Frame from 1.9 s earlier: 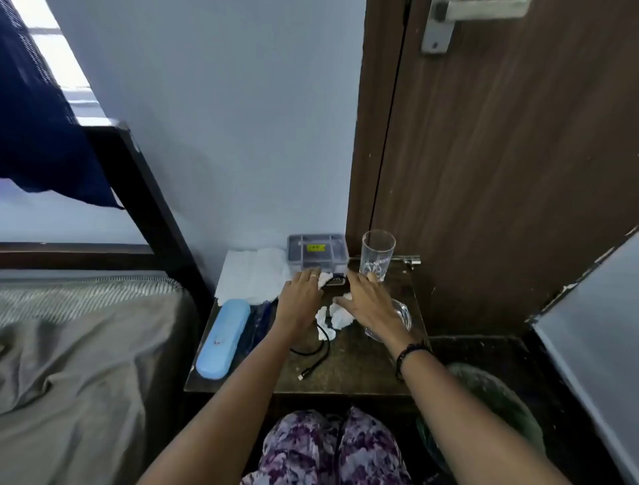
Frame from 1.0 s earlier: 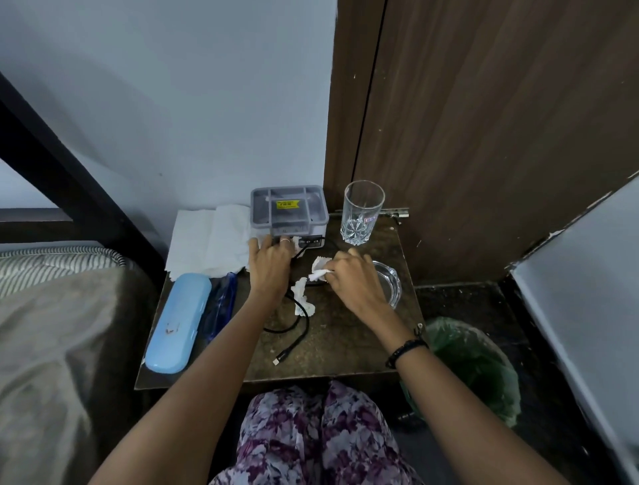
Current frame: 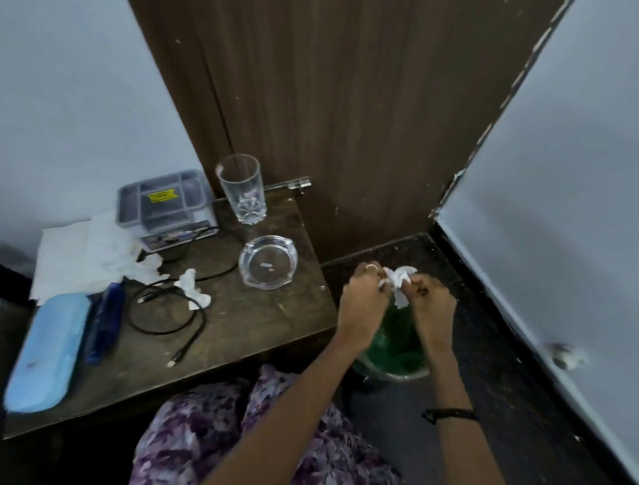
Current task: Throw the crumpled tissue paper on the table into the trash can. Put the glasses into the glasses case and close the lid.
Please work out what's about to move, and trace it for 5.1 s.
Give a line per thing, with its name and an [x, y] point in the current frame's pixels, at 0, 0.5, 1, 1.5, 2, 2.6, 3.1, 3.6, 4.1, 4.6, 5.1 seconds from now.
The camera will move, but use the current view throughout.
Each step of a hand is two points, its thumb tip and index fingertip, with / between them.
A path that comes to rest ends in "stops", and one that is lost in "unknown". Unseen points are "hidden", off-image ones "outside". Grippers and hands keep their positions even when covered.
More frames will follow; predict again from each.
crumpled white tissue: [402, 282] [403, 323] hidden hidden hidden hidden hidden hidden hidden hidden hidden
crumpled white tissue: [192, 289] [192, 289] [192, 289] [198, 290] [197, 285] [340, 246] [400, 313] hidden hidden hidden hidden
crumpled white tissue: [146, 268] [146, 268] [146, 268] [173, 264] [167, 252] [341, 265] [388, 304] hidden hidden hidden hidden
light blue glasses case: [48, 351] [48, 351] [48, 351] [48, 351] [48, 351] [48, 351] [48, 351] [48, 351] [48, 351] [48, 351] [60, 321]
left hand: [384, 279]/[383, 277] [385, 319]/[387, 309] [361, 284]/[369, 265] [140, 267]/[147, 243] [135, 262]/[138, 254] [315, 265]/[319, 254] [388, 318]/[386, 305] [383, 301]/[387, 294] [225, 275]/[234, 260] [100, 311]/[99, 294] [73, 339]/[41, 306]
right hand: [404, 279]/[400, 288] [407, 319]/[407, 318] [370, 275]/[363, 274] [190, 273]/[203, 268] [192, 276]/[195, 278] [346, 253]/[340, 248] [415, 310]/[412, 311] [391, 287]/[383, 285] [229, 252]/[225, 254] [120, 296]/[113, 288] [105, 306]/[100, 297]

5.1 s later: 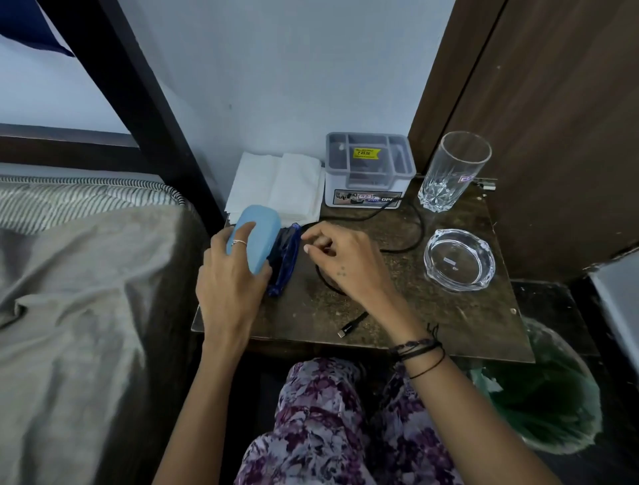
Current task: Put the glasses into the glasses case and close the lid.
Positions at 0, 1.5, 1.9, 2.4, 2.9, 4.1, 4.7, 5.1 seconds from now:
light blue glasses case: [250, 243] [395, 293] [396, 289] [396, 288] [396, 288] [396, 293] [392, 295] [392, 297]
dark blue sunglasses: [284, 259] [284, 259] [284, 259] [284, 259] [279, 254] [395, 308] [395, 308] hidden
left hand: [262, 265]/[248, 223] [374, 320]/[357, 260] [379, 323]/[344, 237] [374, 316]/[352, 259] [347, 299]/[339, 314] [375, 317]/[363, 257] [381, 322]/[328, 237] [382, 313]/[358, 254]
right hand: [306, 245]/[302, 234] [426, 309]/[429, 271] [425, 246]/[427, 235] [309, 239]/[322, 250] [279, 242]/[283, 259] [429, 245]/[428, 217] [432, 302]/[419, 277] [415, 325]/[417, 277]

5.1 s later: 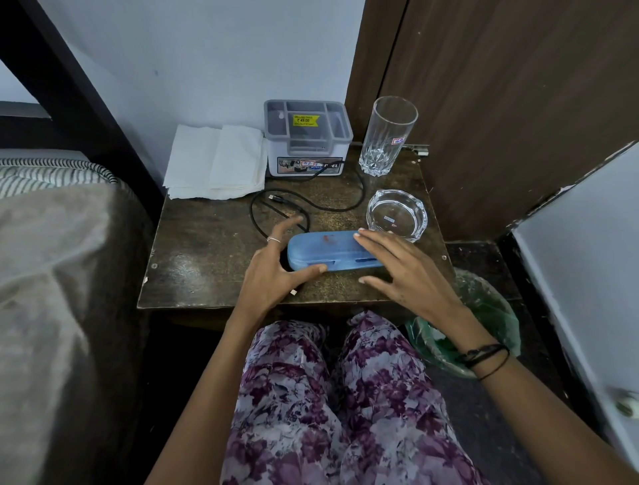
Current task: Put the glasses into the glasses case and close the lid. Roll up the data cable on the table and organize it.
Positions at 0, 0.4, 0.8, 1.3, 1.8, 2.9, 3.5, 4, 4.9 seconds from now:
light blue glasses case: [336, 251] [337, 251] [338, 251] [233, 220] [193, 226] [200, 229] stops
black data cable: [294, 205] [294, 205] [294, 205] [294, 205] [294, 205] [312, 191] [290, 187] [281, 145] [290, 136]
left hand: [329, 267]/[303, 215] [313, 269]/[316, 236] [312, 268]/[316, 238] [233, 261]/[226, 234] [215, 266]/[204, 239] [305, 203]/[318, 205] [272, 153]/[279, 139] [265, 134]/[300, 128] [283, 123]/[311, 113]
right hand: [361, 277]/[360, 233] [363, 262]/[360, 227] [366, 257]/[360, 228] [241, 195]/[261, 186] [207, 207]/[213, 198] [314, 183]/[289, 192] [278, 195]/[275, 197] [307, 159]/[293, 162] [308, 156]/[294, 178]

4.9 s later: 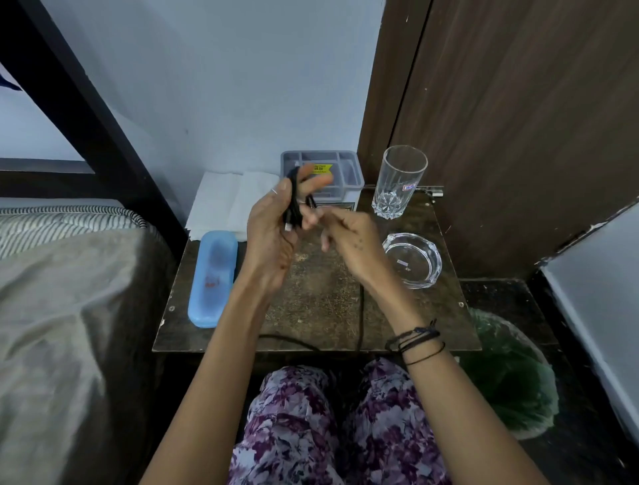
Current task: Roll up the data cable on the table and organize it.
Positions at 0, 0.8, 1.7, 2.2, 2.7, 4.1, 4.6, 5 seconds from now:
black data cable: [294, 202] [303, 209] [306, 228] [277, 212] [280, 211] [325, 250] [319, 247] [330, 245]
left hand: [292, 181]/[318, 172] [299, 194]/[333, 183] [306, 211]/[326, 218] [278, 193]/[281, 182] [293, 208]/[302, 203] [315, 237]/[322, 225] [310, 237]/[305, 234] [318, 241]/[319, 240]
right hand: [317, 208]/[303, 230] [325, 200]/[309, 212] [336, 179]/[330, 177] [305, 269]/[299, 264] [297, 282]/[284, 255] [315, 229]/[334, 210] [311, 242]/[314, 209] [328, 238]/[315, 229]

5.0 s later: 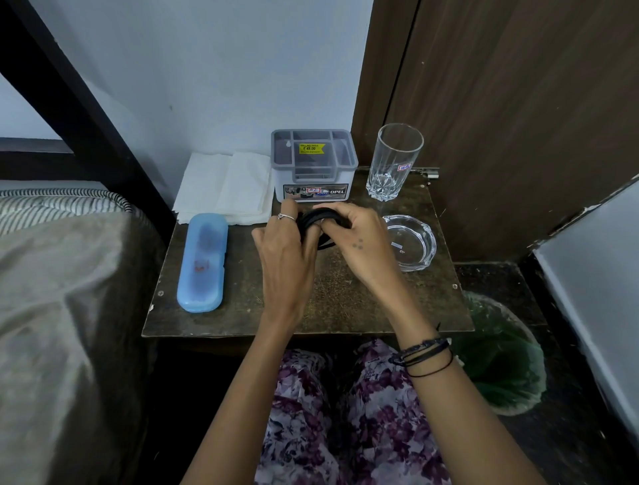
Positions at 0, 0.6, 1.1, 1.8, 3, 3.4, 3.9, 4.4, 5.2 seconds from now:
black data cable: [323, 226] [324, 230] [329, 237] [343, 241] [342, 240] [329, 241] [327, 246] [323, 253] [308, 244]
left hand: [310, 222]/[310, 221] [310, 221]/[311, 223] [315, 222]/[313, 222] [341, 225]/[338, 230] [343, 230]/[336, 215] [328, 237]/[319, 217] [320, 241]/[319, 223] [309, 245]/[304, 249] [281, 241]/[288, 249]
right hand: [320, 219]/[307, 210] [319, 225]/[308, 229] [331, 241]/[339, 214] [341, 259]/[336, 221] [361, 219]/[353, 233] [370, 228]/[360, 234] [351, 233]/[332, 219] [331, 243]/[326, 231] [316, 235]/[318, 227]

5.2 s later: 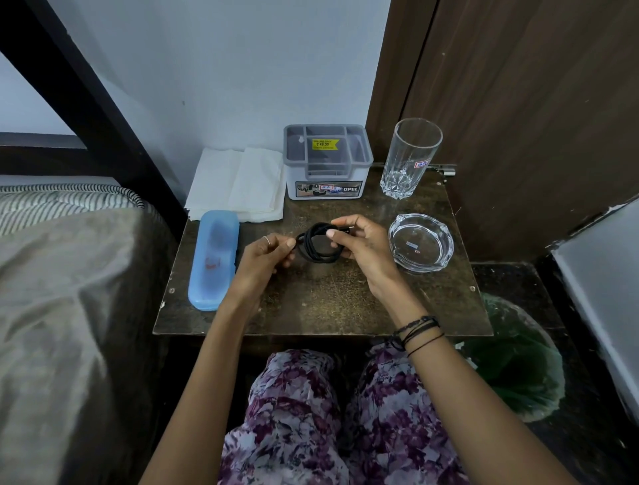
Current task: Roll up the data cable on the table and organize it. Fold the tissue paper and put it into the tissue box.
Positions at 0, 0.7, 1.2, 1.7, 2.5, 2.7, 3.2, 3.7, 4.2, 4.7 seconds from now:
black data cable: [321, 243] [311, 244] [298, 242] [272, 239] stops
stack of flat white tissues: [236, 184] [236, 184] [236, 184] [236, 184] [237, 174] [232, 161] [315, 196] [344, 247] [342, 238] [339, 243]
left hand: [294, 239]/[300, 248] [283, 243]/[283, 252] [283, 259]/[275, 244] [246, 191]/[225, 167] [220, 197]/[211, 167] [214, 176]/[203, 145] [302, 217]/[261, 178] [306, 252]/[291, 223] [351, 239]/[344, 245] [316, 267]/[320, 272]
right hand: [329, 234]/[331, 226] [313, 232]/[319, 226] [310, 235]/[310, 215] [272, 182]/[286, 210] [255, 195]/[266, 174] [248, 176]/[265, 159] [343, 213]/[370, 180] [367, 241]/[385, 233] [372, 221]/[377, 214] [370, 241]/[388, 217]

